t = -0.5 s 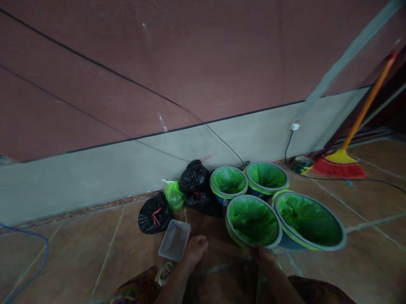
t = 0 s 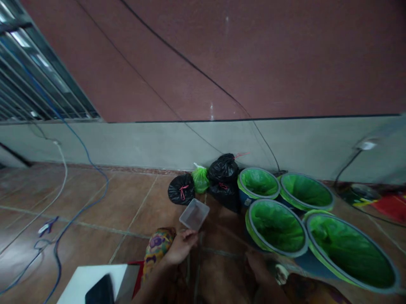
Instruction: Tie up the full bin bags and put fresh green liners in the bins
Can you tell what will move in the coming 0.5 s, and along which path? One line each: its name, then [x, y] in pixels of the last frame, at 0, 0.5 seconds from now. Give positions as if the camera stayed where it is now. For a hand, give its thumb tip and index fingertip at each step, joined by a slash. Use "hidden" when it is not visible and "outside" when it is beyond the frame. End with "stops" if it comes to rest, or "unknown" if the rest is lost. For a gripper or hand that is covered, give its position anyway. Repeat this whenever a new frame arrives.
left hand: [200, 235]/[201, 236] outside

